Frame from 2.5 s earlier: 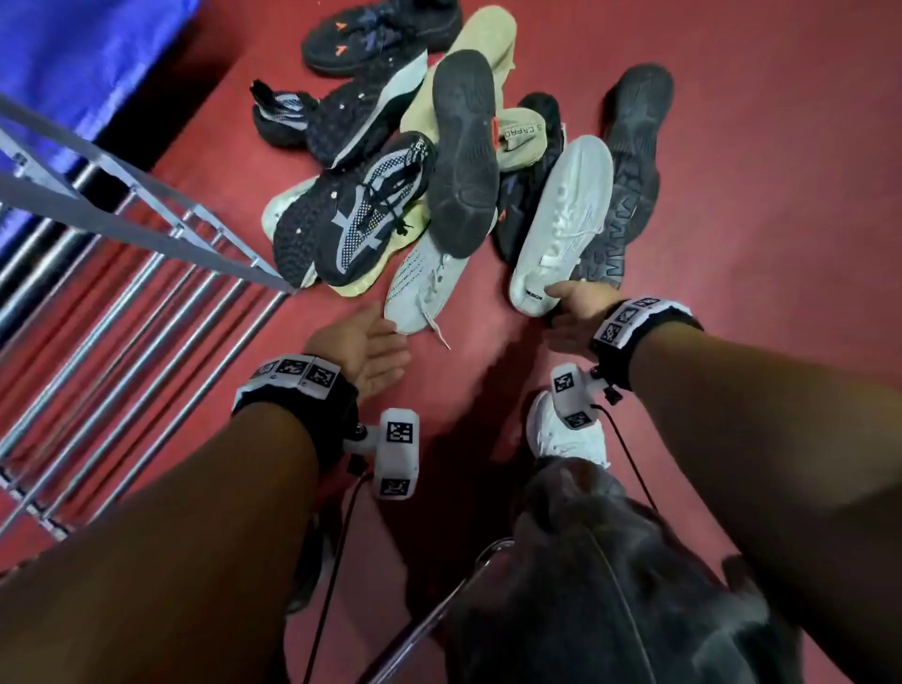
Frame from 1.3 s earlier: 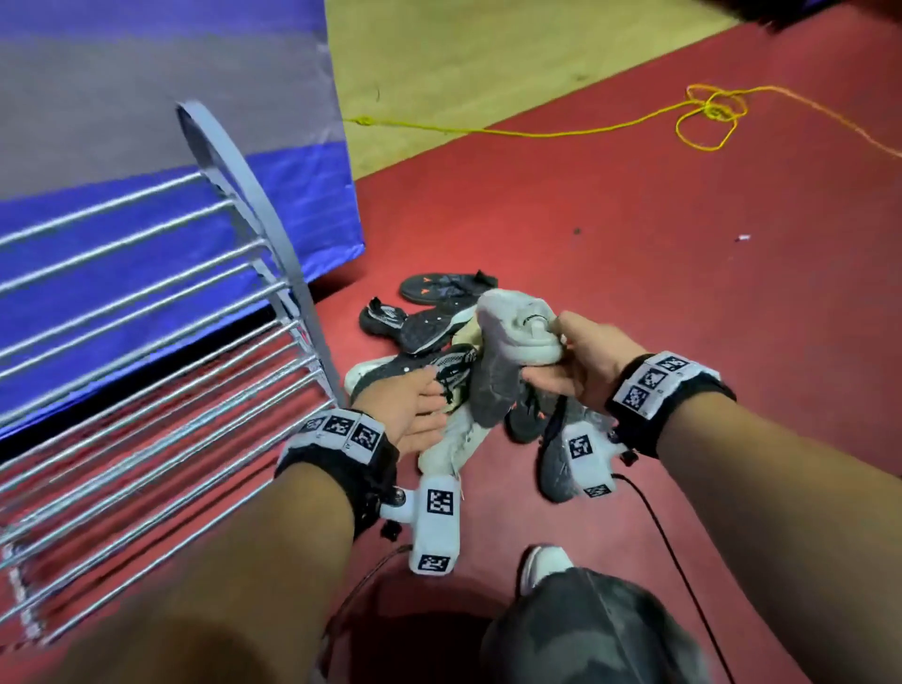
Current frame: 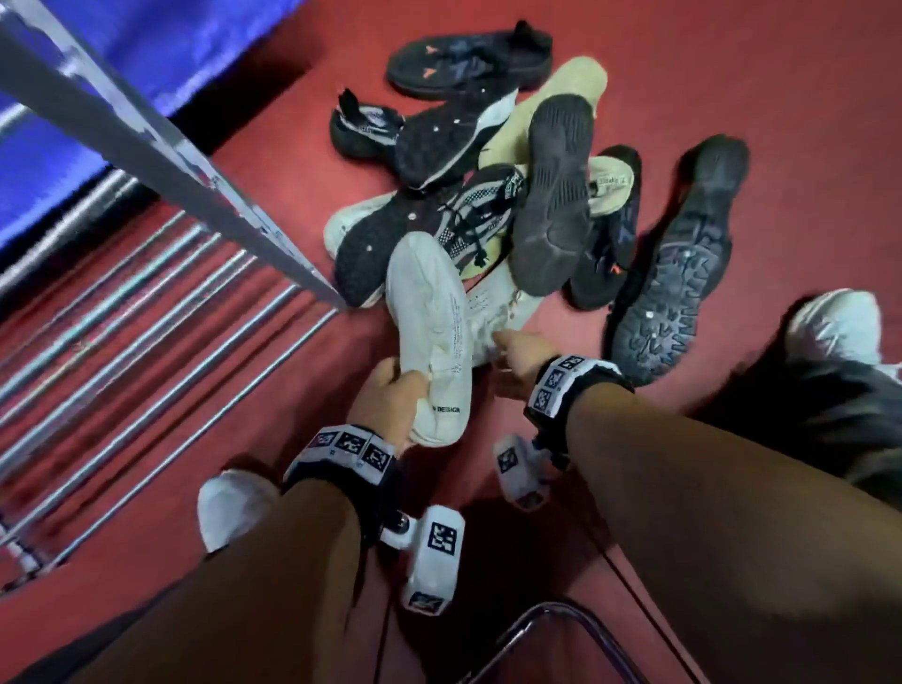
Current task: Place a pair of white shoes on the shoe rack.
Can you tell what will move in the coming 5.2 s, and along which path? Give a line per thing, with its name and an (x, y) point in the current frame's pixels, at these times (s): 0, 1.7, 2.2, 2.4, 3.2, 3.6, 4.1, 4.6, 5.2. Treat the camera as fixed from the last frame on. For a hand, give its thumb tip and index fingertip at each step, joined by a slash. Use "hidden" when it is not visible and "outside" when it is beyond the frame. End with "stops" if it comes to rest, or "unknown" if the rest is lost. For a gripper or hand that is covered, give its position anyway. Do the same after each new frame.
white sneaker with black heel lettering: (430, 336) hidden (297, 169) (262, 156) hidden hidden hidden hidden hidden
white knit sneaker with heel loop: (496, 307) (687, 189) (610, 125) (620, 135) hidden hidden hidden hidden hidden
right hand: (487, 336)/(488, 352) (725, 339)/(758, 331) (624, 235)/(638, 124) (618, 254)/(626, 123) unknown

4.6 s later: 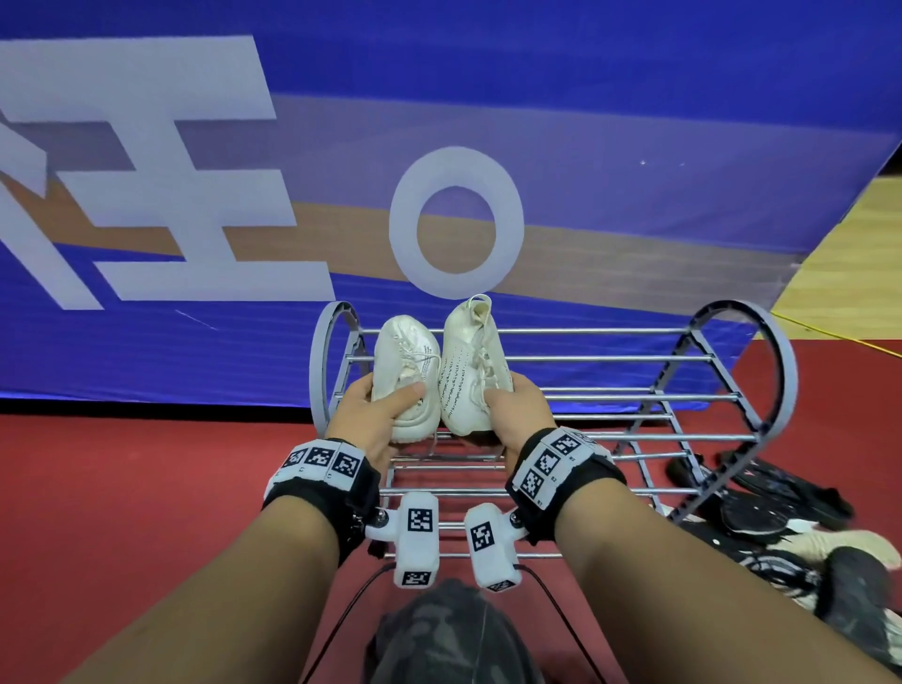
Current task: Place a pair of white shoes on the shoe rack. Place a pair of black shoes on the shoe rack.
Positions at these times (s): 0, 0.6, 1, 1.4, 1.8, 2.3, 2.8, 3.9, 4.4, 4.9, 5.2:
white sneaker with black heel lettering: (407, 377) (413, 379) (415, 372) (412, 376) (412, 379) (405, 376) (405, 381) (517, 445) hidden hidden hidden
black sneaker with red heel tab: (854, 599) (854, 599) (854, 599) (854, 599) (854, 599) (854, 599) (854, 599) (854, 599) (854, 599) (854, 599) (863, 616)
left hand: (427, 388)/(412, 379) (394, 388)/(389, 378) (385, 390)/(388, 373) (372, 398)/(369, 367) (384, 393)/(389, 387) (400, 406)/(380, 395) (405, 416)/(382, 411) outside outside (799, 561)/(758, 578) (770, 561)/(735, 578)
right hand: (484, 395)/(472, 385) (502, 396)/(489, 385) (512, 404)/(495, 381) (503, 411)/(486, 382) (502, 420)/(490, 386) (504, 428)/(523, 444) (517, 440)/(531, 453) outside outside (893, 681)/(894, 672) (874, 665)/(871, 681)

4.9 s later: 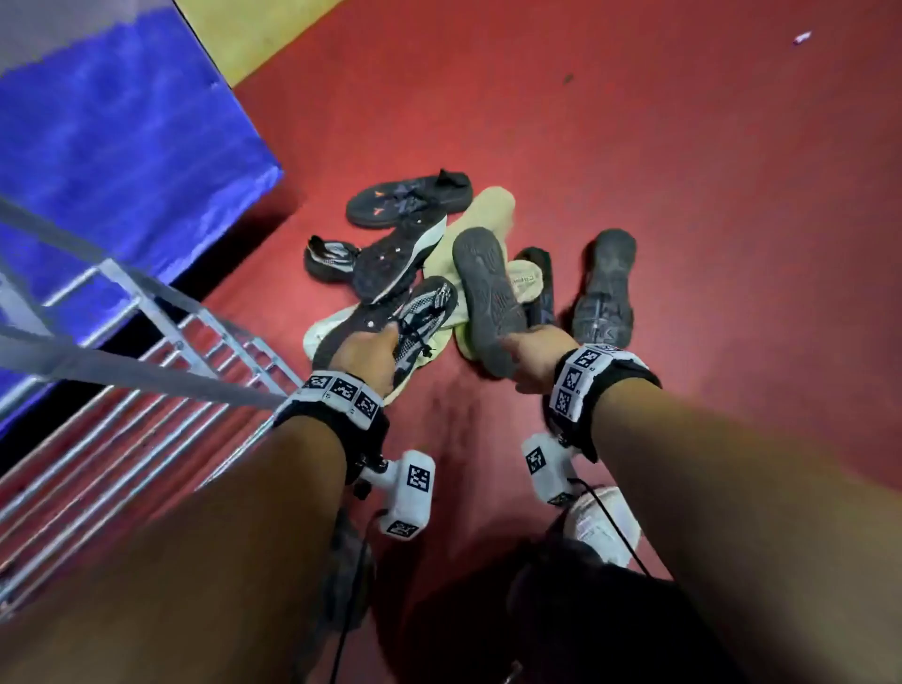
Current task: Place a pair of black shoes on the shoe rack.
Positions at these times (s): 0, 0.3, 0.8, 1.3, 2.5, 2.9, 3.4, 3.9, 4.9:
black sneaker with red heel tab: (489, 299) (488, 296) (488, 299) (483, 303) (511, 312) (515, 309) (529, 305) (518, 321) (508, 323)
black sneaker with red heel tab: (609, 271) (609, 271) (609, 271) (609, 271) (609, 271) (609, 271) (609, 271) (605, 296) (601, 294)
black sneaker with green stripes: (602, 324) (602, 324) (602, 324) (602, 324) (602, 324) (591, 357) (573, 340) (534, 359) (534, 359)
left hand: (391, 322)/(390, 352) (382, 334)/(380, 364) (396, 270)/(396, 291) (435, 303)/(436, 316) (524, 327)/(506, 324) (530, 330)/(513, 323) (530, 340)/(526, 321) (521, 347)/(513, 333) (510, 348)/(507, 337)
right hand: (499, 365)/(505, 345) (501, 341)/(510, 348) (493, 334)/(523, 334) (482, 348)/(507, 347) (548, 308)/(546, 325) (587, 369)/(605, 362) (582, 354)/(577, 333) (595, 358)/(599, 354) (604, 311)/(595, 321)

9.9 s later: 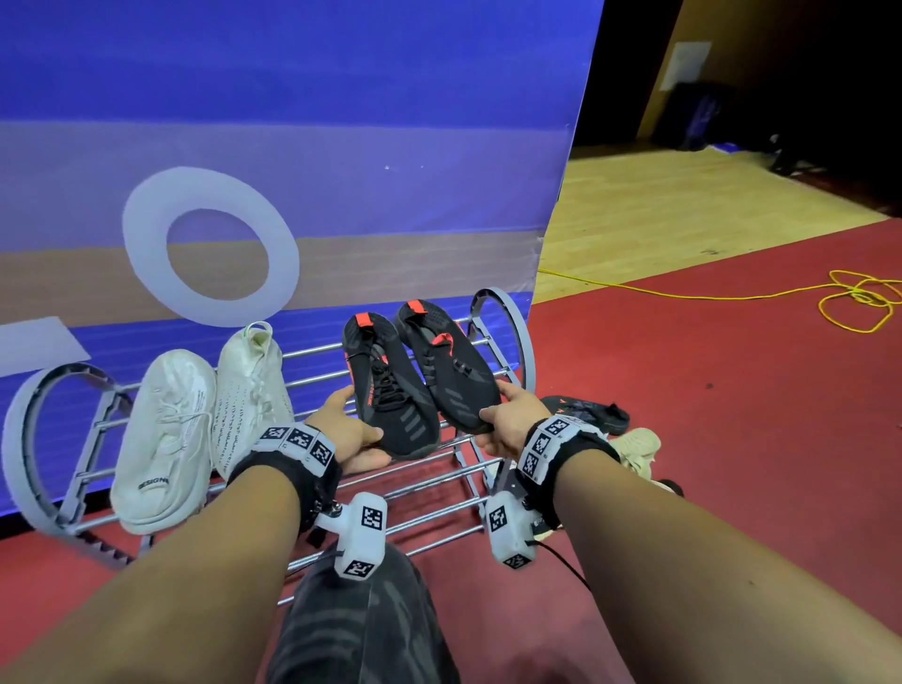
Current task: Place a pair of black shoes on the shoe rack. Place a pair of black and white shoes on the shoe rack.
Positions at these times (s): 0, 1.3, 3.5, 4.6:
black sneaker with red heel tab: (388, 384) (477, 398) hidden hidden
black and white mesh sneaker: hidden (554, 504) (554, 504) (577, 510)
left hand: (380, 436)/(358, 388) (551, 333)/(522, 285) (546, 487)/(549, 481) (586, 522)/(580, 503)
right hand: (486, 414)/(479, 386) (667, 359)/(665, 356) (613, 449)/(613, 455) (701, 529)/(703, 550)

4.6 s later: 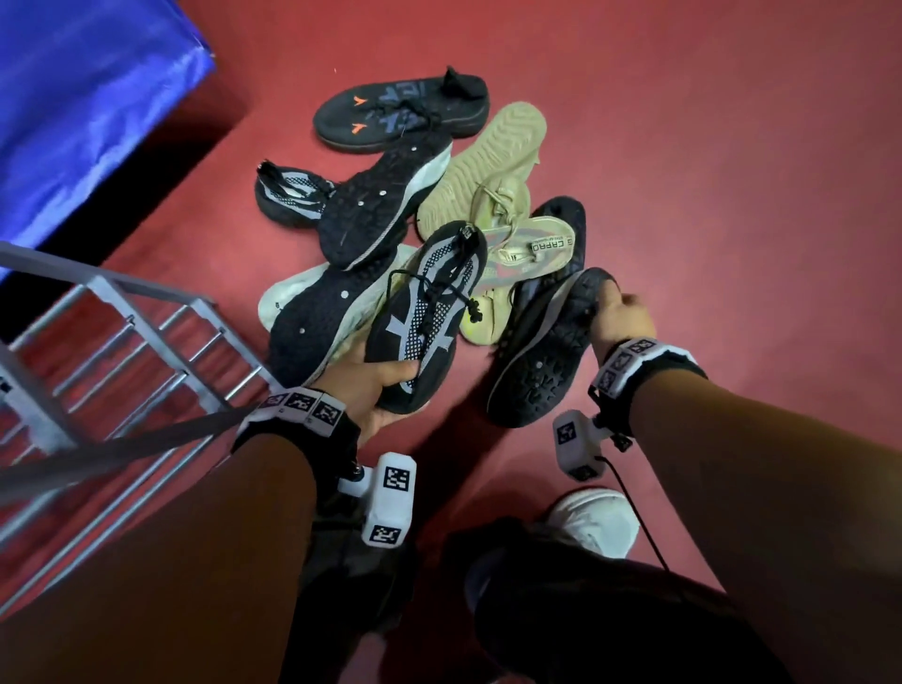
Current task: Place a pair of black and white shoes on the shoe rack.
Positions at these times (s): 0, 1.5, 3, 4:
black sneaker with green stripes: (550, 348) (602, 364) (493, 392) (493, 392)
black and white mesh sneaker: (423, 316) (439, 325) (473, 301) (511, 270)
white sneaker with black studded sole: (324, 319) (324, 319) (324, 319) (349, 291)
left hand: (418, 372)/(409, 330) (443, 371)/(434, 340) (383, 336)/(365, 361) (295, 358)/(331, 306)
right hand: (610, 284)/(612, 305) (594, 364)/(585, 359) (530, 240)/(542, 266) (587, 259)/(554, 262)

